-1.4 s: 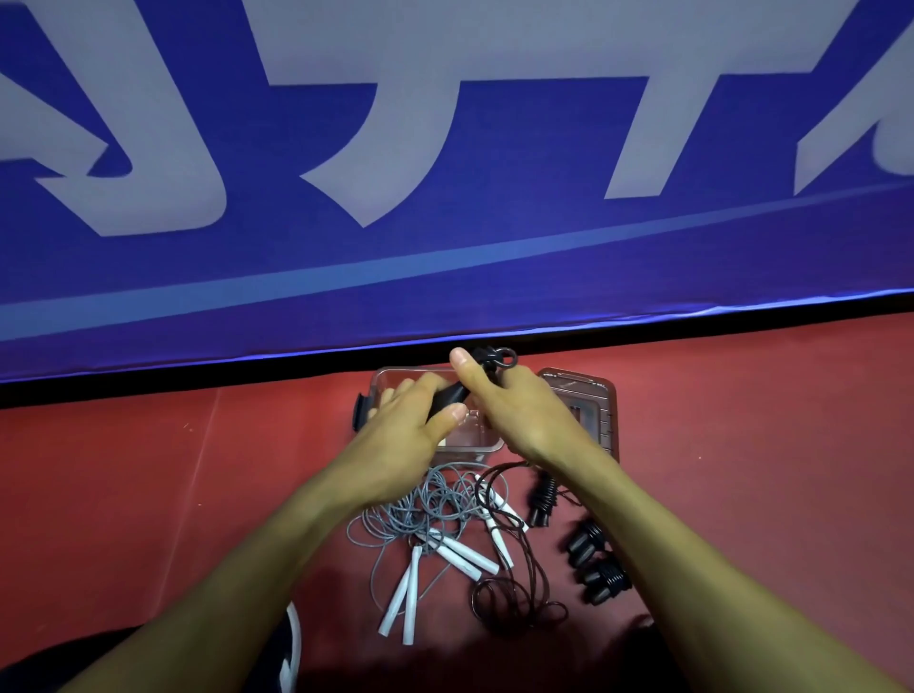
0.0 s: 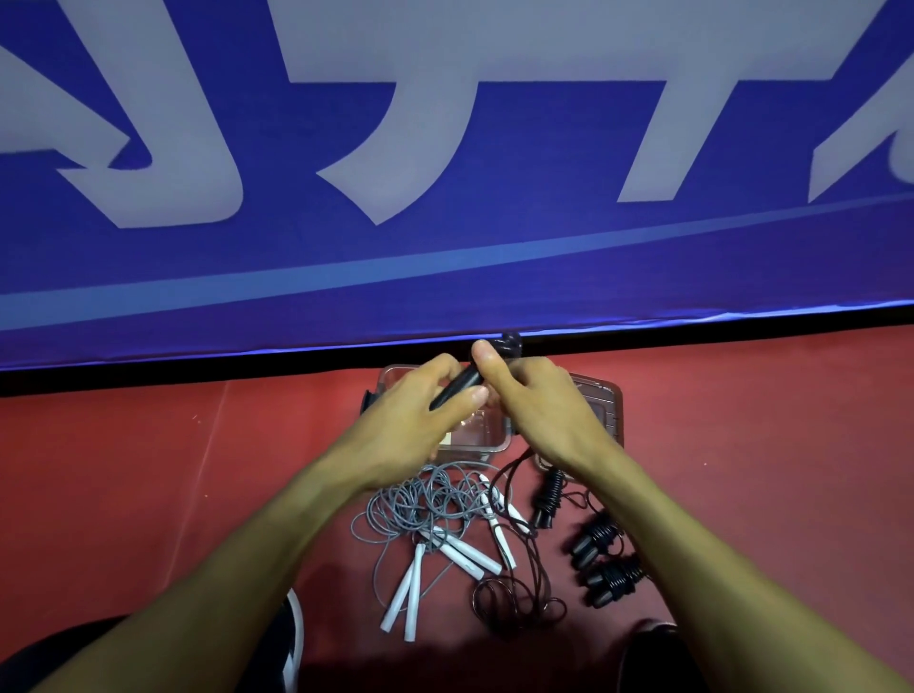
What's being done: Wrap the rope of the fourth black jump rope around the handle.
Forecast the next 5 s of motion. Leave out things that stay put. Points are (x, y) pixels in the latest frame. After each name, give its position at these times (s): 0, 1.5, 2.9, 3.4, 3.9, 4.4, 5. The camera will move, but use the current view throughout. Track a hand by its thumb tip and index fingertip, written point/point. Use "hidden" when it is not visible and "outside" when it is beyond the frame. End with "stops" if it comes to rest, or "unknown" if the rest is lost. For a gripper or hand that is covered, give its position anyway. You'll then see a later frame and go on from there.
left hand: (492, 389)/(476, 399) (466, 400)/(446, 393) (471, 428)/(460, 407) (442, 424)/(469, 382) (479, 409)/(445, 411) (463, 397)/(466, 416) (466, 375)/(457, 401)
right hand: (476, 343)/(503, 418) (453, 367)/(501, 426) (457, 367)/(499, 432) (462, 365)/(510, 423) (467, 363)/(501, 427) (475, 384)/(475, 424) (467, 365)/(482, 417)

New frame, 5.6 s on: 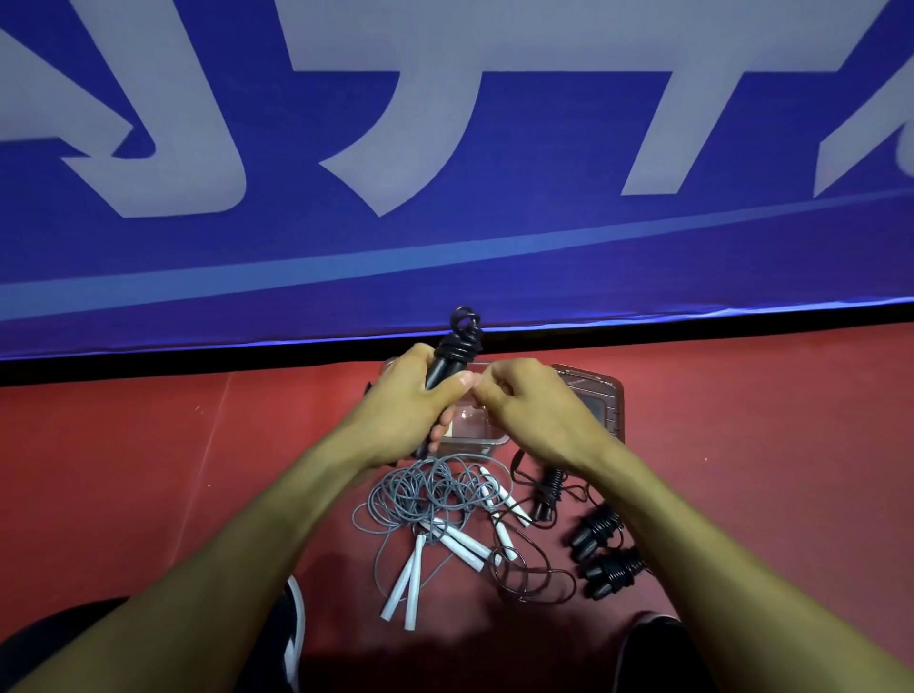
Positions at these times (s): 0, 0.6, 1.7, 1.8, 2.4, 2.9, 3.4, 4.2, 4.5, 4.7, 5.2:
black jump rope: (446, 366) (467, 361) (474, 368) (475, 365) (465, 364) (477, 360) (464, 361) (469, 352) (463, 355) (463, 356) (481, 351)
left hand: (470, 376)/(457, 382) (459, 358)/(460, 393) (476, 392)/(459, 389) (481, 393)/(463, 386) (466, 397)/(447, 389) (474, 363)/(481, 398) (484, 395)/(471, 392) (465, 362)/(468, 396) (480, 387)/(456, 382) (480, 402)/(442, 388) (491, 390)/(483, 376)
right hand: (470, 369)/(487, 409) (475, 352)/(485, 401) (462, 352)/(485, 402) (464, 356)/(465, 402) (460, 354)/(501, 409) (474, 331)/(491, 393) (464, 336)/(481, 399) (469, 344)/(508, 419) (466, 335)/(490, 406) (453, 353)/(488, 408) (455, 348)/(491, 401)

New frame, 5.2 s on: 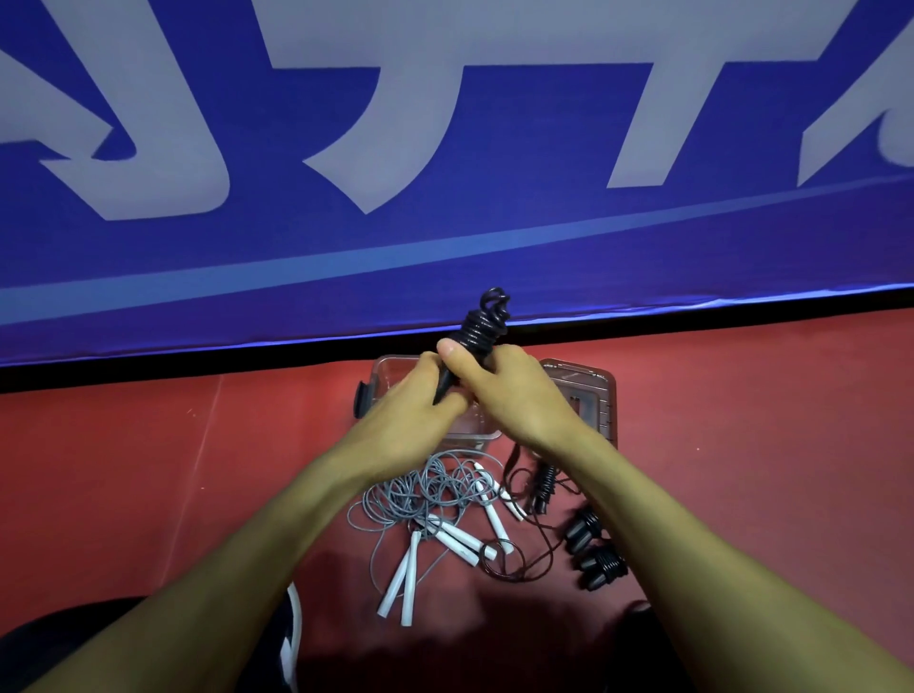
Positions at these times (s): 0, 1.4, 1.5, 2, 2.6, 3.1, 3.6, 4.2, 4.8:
black jump rope: (466, 346) (474, 342) (476, 344) (446, 334) (479, 338) (453, 336) (461, 336) (470, 329) (471, 342)
left hand: (476, 384)/(469, 371) (448, 356)/(467, 394) (448, 352)/(463, 383) (455, 370)/(441, 365) (462, 373)/(470, 371) (443, 348)/(441, 361) (442, 330)/(455, 388) (439, 339)/(451, 361) (456, 377)/(443, 364)
right hand: (439, 343)/(477, 395) (446, 334)/(489, 396) (448, 335)/(506, 394) (446, 338)/(474, 397) (451, 330)/(476, 392) (448, 348)/(472, 389) (449, 336)/(453, 399) (451, 332)/(497, 396) (450, 338)/(472, 404)

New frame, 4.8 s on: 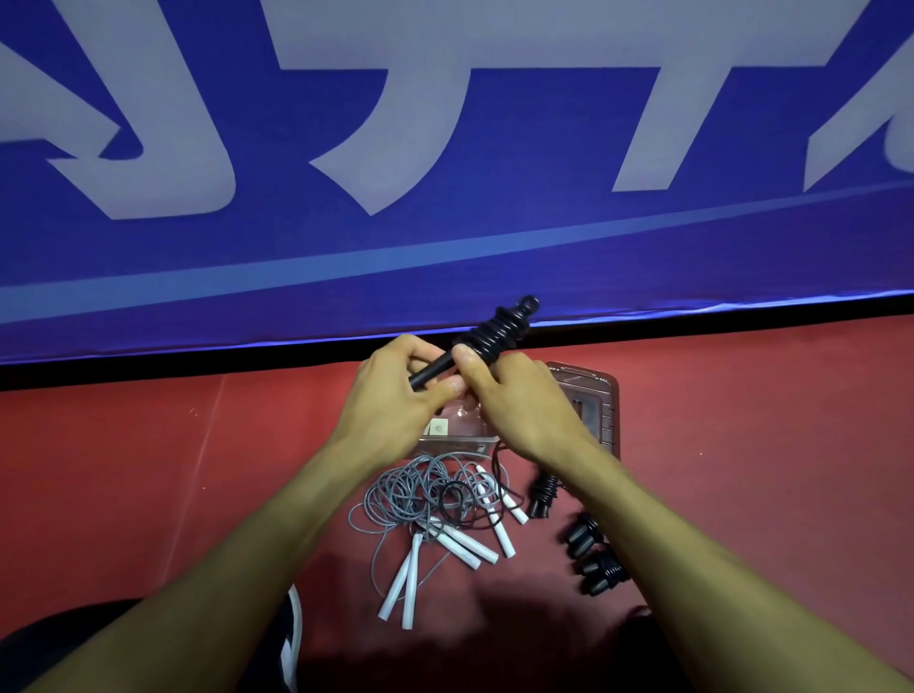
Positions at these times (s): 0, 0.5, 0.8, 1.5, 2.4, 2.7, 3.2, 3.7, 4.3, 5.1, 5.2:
black jump rope: (477, 344) (475, 358) (480, 338) (472, 331) (487, 330) (473, 326) (456, 327) (473, 325) (473, 326) (456, 327) (457, 333)
left hand: (462, 380)/(449, 366) (464, 393)/(431, 381) (459, 373)/(443, 370) (453, 359)/(439, 344) (459, 346)/(466, 380) (449, 360)/(443, 342) (463, 372)/(451, 374) (474, 375)/(446, 371) (431, 384)/(439, 360) (468, 371)/(457, 375) (465, 379)/(453, 374)
right hand: (456, 340)/(478, 407) (454, 351)/(471, 413) (441, 341)/(476, 404) (468, 338)/(469, 404) (460, 326)/(478, 403) (454, 343)/(472, 410) (451, 332)/(462, 422) (459, 335)/(475, 416) (453, 337)/(494, 414) (468, 326)/(476, 415) (462, 335)/(477, 418)

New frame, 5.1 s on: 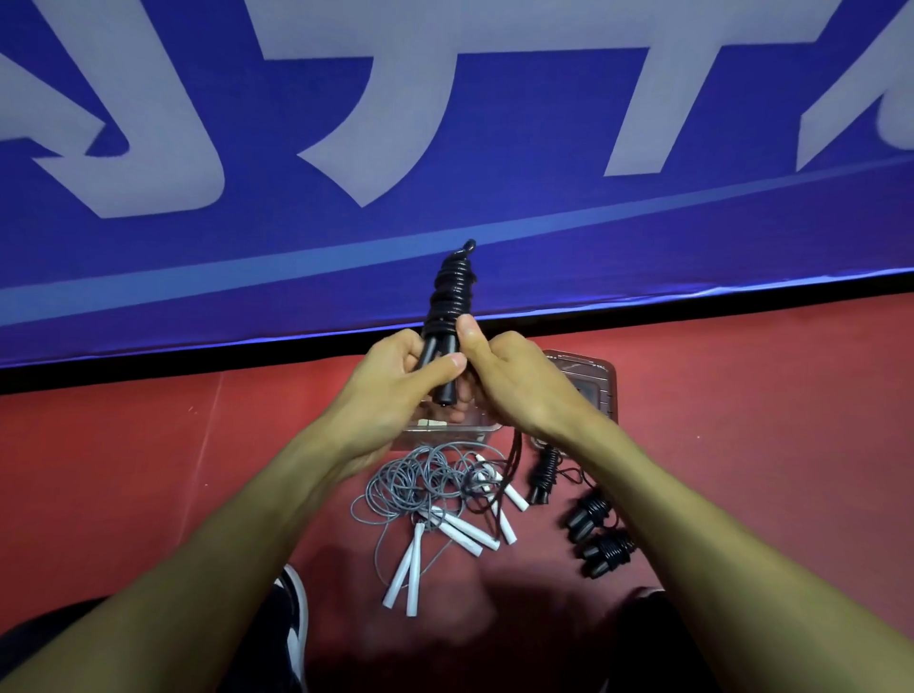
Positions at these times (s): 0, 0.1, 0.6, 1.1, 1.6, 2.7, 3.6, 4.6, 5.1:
black jump rope: (447, 314) (448, 320) (477, 316) (459, 311) (421, 316) (462, 317) (447, 312) (442, 342) (434, 326)
left hand: (461, 358)/(450, 363) (459, 366)/(446, 362) (448, 338)/(446, 357) (456, 366)/(462, 340) (455, 365)/(439, 336) (459, 375)/(461, 342) (450, 339)/(457, 347) (470, 387)/(432, 362) (456, 354)/(451, 351)
right hand: (460, 314)/(470, 401) (453, 322)/(471, 404) (453, 315)/(460, 403) (458, 327)/(496, 401) (432, 332)/(453, 405) (450, 327)/(476, 413) (462, 348)/(470, 400) (454, 387)/(478, 408) (472, 378)/(473, 373)

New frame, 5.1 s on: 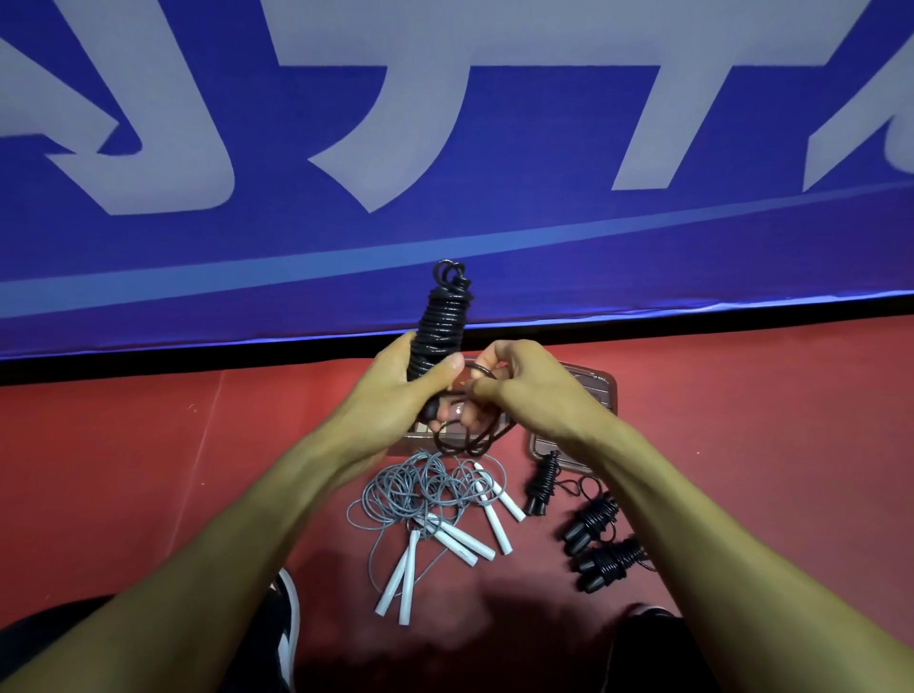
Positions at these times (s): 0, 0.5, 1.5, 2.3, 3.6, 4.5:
black jump rope: (438, 336) (452, 356) (432, 342) (442, 345) (428, 358) (430, 363)
left hand: (459, 365)/(455, 362) (457, 394)/(434, 370) (457, 353)/(422, 362) (448, 348)/(465, 362) (458, 379)/(430, 351) (482, 393)/(443, 365)
right hand: (474, 389)/(476, 384) (465, 395)/(480, 417) (476, 360)/(460, 386) (475, 358)/(474, 383) (457, 383)/(465, 403) (462, 389)/(450, 398)

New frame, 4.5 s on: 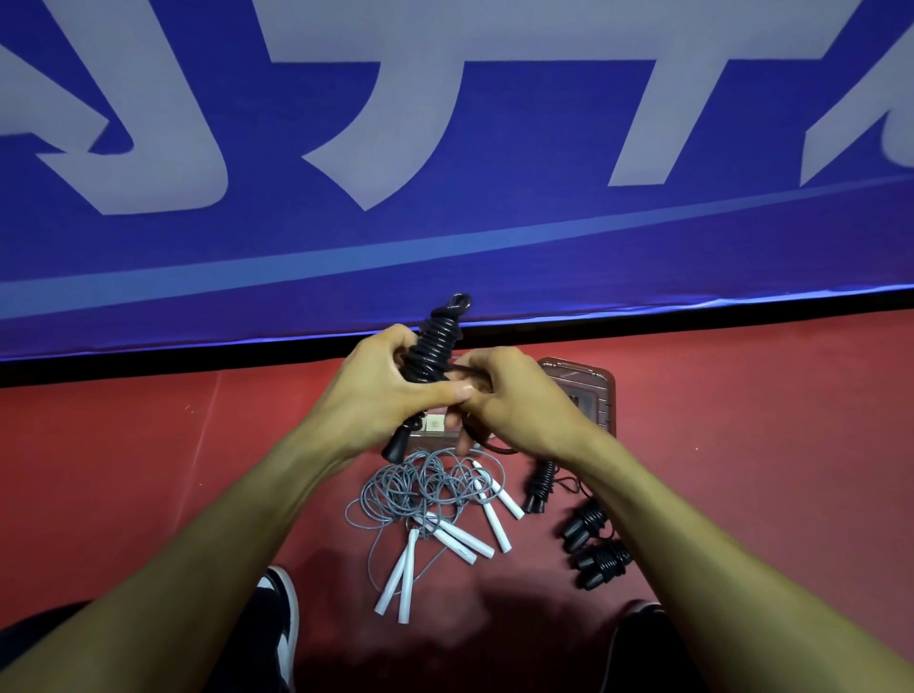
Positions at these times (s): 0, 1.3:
left hand: (478, 391)/(439, 364) (463, 380)/(441, 351)
right hand: (458, 388)/(446, 397) (484, 390)/(451, 359)

